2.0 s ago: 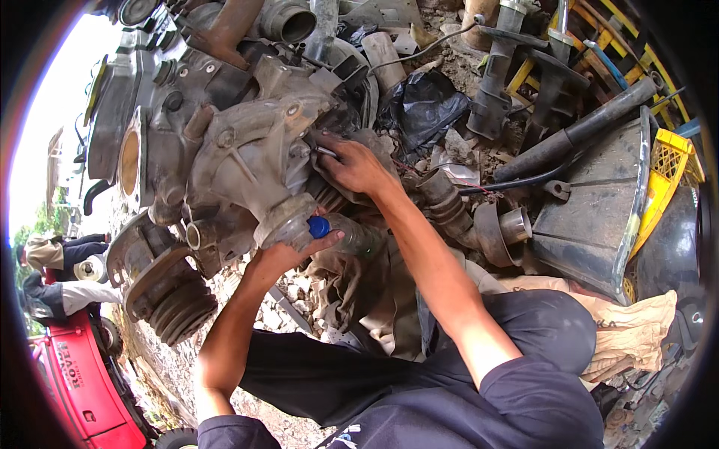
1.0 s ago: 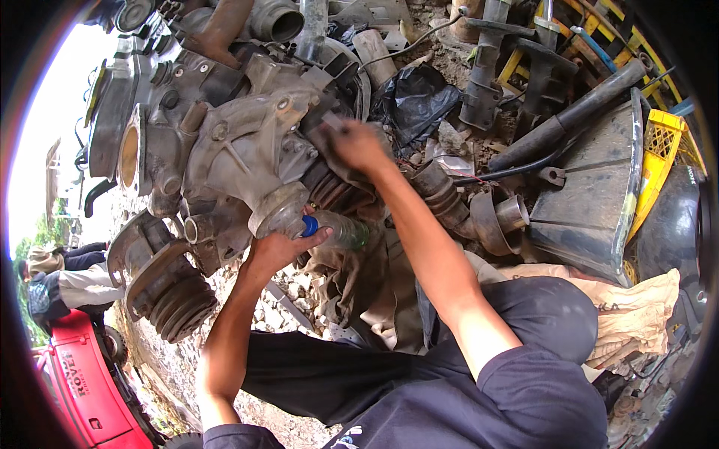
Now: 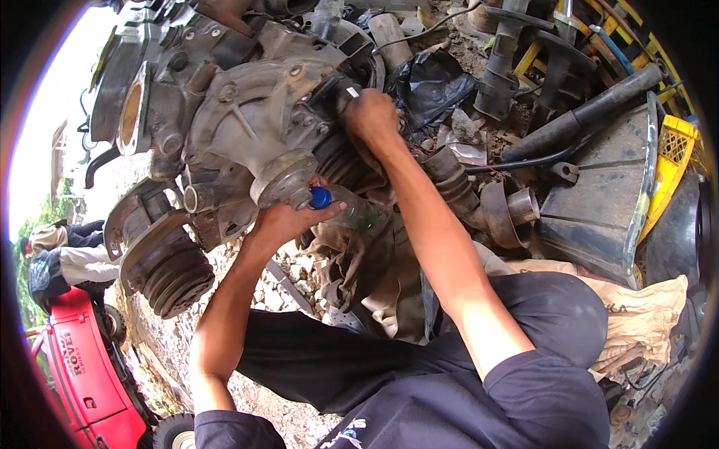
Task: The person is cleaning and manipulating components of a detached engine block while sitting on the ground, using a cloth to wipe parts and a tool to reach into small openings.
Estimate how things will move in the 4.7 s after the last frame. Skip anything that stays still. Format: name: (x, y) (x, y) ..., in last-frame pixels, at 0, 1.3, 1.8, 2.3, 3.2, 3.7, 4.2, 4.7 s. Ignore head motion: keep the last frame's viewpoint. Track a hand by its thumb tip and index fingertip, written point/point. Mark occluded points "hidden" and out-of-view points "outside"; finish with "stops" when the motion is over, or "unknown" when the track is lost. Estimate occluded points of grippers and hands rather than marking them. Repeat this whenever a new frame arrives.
thin silver-handled tool: (352, 93) (342, 85) hidden hidden (383, 133) (338, 108) (334, 117) hidden
right hand: (350, 100)/(361, 107) (322, 90)/(353, 64) (316, 102)/(339, 70) (402, 71)/(432, 75) (338, 125)/(316, 100) (332, 118)/(326, 104) (334, 114)/(329, 99) (337, 134)/(340, 98)

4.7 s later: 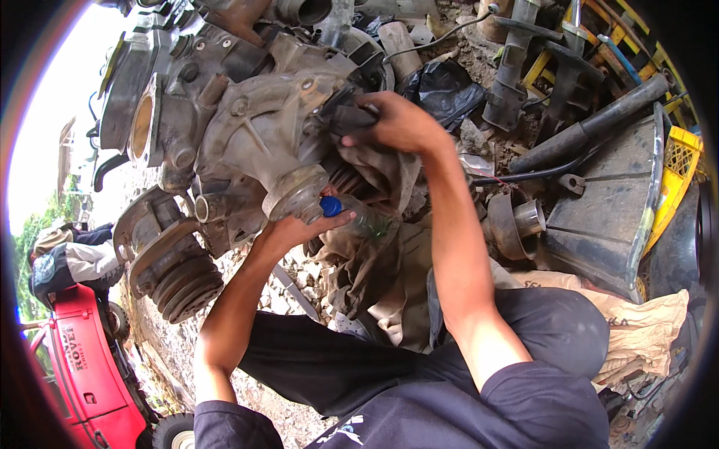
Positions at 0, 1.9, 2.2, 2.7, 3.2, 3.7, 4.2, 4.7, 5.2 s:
clear plastic bottle with blue cap: (361, 218) (366, 212) (356, 224) (349, 231) (351, 243) (317, 274) (358, 114) outside (295, 8)
dirty brown cloth: (380, 260) (372, 265) (362, 265) (323, 263) (319, 207) stops
thin silver-handled tool: hidden (346, 135) (341, 118) (329, 80) (356, 114) (390, 161) (370, 39) outside outside
left hand: (352, 218)/(330, 198) (353, 221)/(332, 191) (355, 220)/(333, 190) (354, 228)/(337, 183) (356, 252)/(340, 217) (305, 262)/(259, 216) (245, 179)/(163, 145) (237, 136)/(176, 101) (212, 116)/(180, 92)
right hand: (343, 147)/(346, 110) (314, 141)/(317, 136) (363, 76)/(369, 54) (322, 89)/(298, 66) (372, 93)/(395, 72) (374, 258)/(333, 184) (345, 178)/(329, 81) outside (268, 37)/outside

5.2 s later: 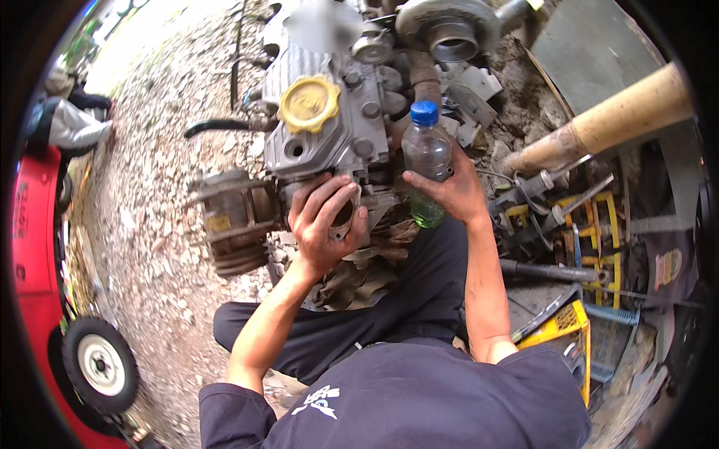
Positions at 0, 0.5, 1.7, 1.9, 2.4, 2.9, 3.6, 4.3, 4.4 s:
clear plastic bottle with blue cap: (427, 164) (466, 163) (462, 155) (468, 155) (488, 162) (425, 213) (365, 293) (365, 283) (367, 283)
thin silver-handled tool: (449, 171) hidden (500, 115) (507, 116) (512, 118) (487, 158) (450, 210) (430, 202) (433, 199)
left hand: (357, 205)/(353, 185) (345, 195)/(344, 179) (351, 197)/(343, 178) (351, 196)/(344, 178) (348, 194)/(340, 176) (401, 280)/(348, 256) (374, 284)/(353, 258) (365, 264)/(360, 253) (367, 263)/(361, 253)
right hand: (405, 176)/(426, 137) (450, 170)/(461, 137) (444, 159)/(424, 146) (444, 156)/(435, 150) (461, 170)/(456, 165) (421, 247)/(429, 195) (510, 194)/(448, 194) (400, 204)/(396, 196) (400, 200)/(399, 192)

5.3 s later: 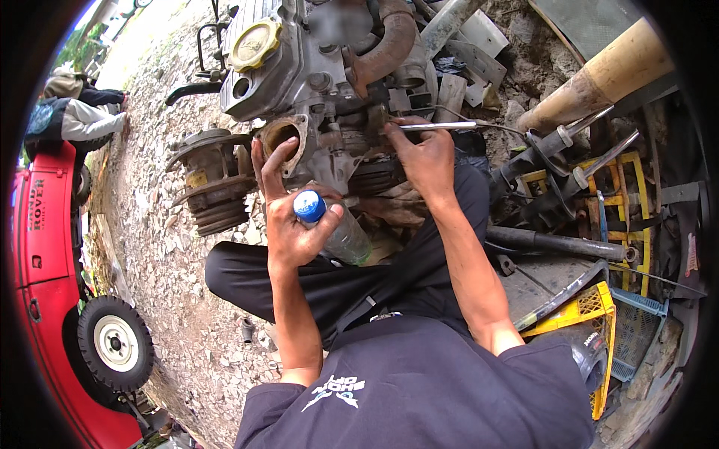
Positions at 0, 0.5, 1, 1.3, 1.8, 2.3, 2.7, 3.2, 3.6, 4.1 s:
thin silver-handled tool: (429, 127) (437, 141) (445, 151) (445, 158) (440, 159) (422, 177) (434, 147) (427, 139) (422, 137) (427, 121)
right hand: (387, 128)/(391, 125) (395, 134)/(397, 134) (405, 138)/(405, 139) (406, 143)/(405, 142) (406, 146)/(405, 142) (377, 157)/(378, 152) (397, 138)/(397, 137) (382, 133)/(386, 132) (375, 128)/(377, 126) (385, 120)/(389, 122)

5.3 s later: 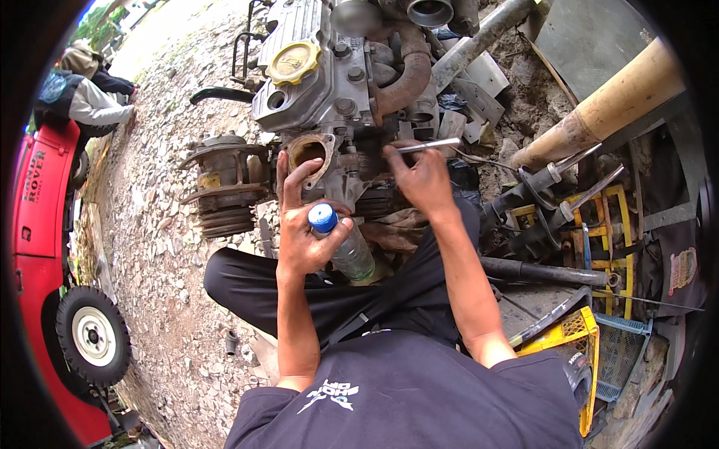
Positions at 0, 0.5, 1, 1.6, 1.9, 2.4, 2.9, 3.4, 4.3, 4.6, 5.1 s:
thin silver-handled tool: (421, 147) (426, 151) (441, 168) (423, 175) (424, 189) (421, 192) (419, 187) (410, 189) (419, 201) (417, 198) (422, 195)
right hand: (388, 149)/(392, 148) (389, 152)/(389, 153) (398, 157)/(392, 157) (384, 168)/(388, 165) (385, 171)/(384, 166) (381, 172)/(379, 167) (377, 169)/(377, 163) (372, 168)/(372, 160) (385, 170)/(385, 160) (380, 172)/(380, 162) (387, 172)/(388, 161)

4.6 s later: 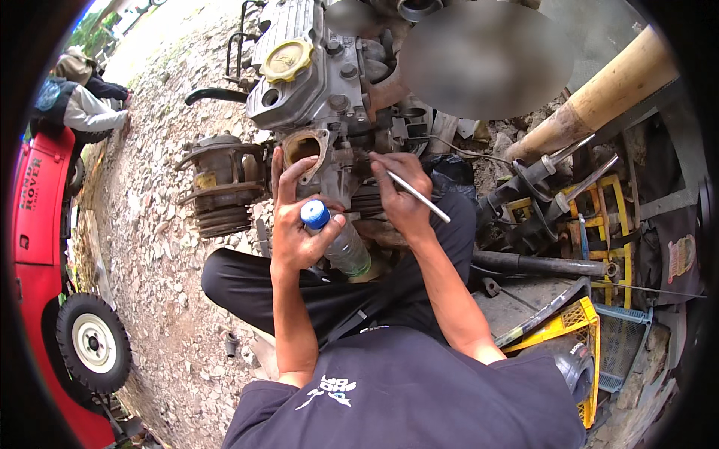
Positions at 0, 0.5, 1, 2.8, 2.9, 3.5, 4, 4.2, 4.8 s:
thin silver-handled tool: (413, 192) (418, 189) (426, 195) (396, 215) (397, 215) (408, 212) (391, 223) (410, 209) (412, 165)
right hand: (376, 167)/(375, 157) (383, 166)/(383, 156) (397, 172)/(396, 163) (380, 179)/(375, 165) (382, 178)/(377, 165) (387, 181)/(383, 165) (372, 186)/(370, 171) (379, 178)/(377, 165) (375, 155)/(375, 148)

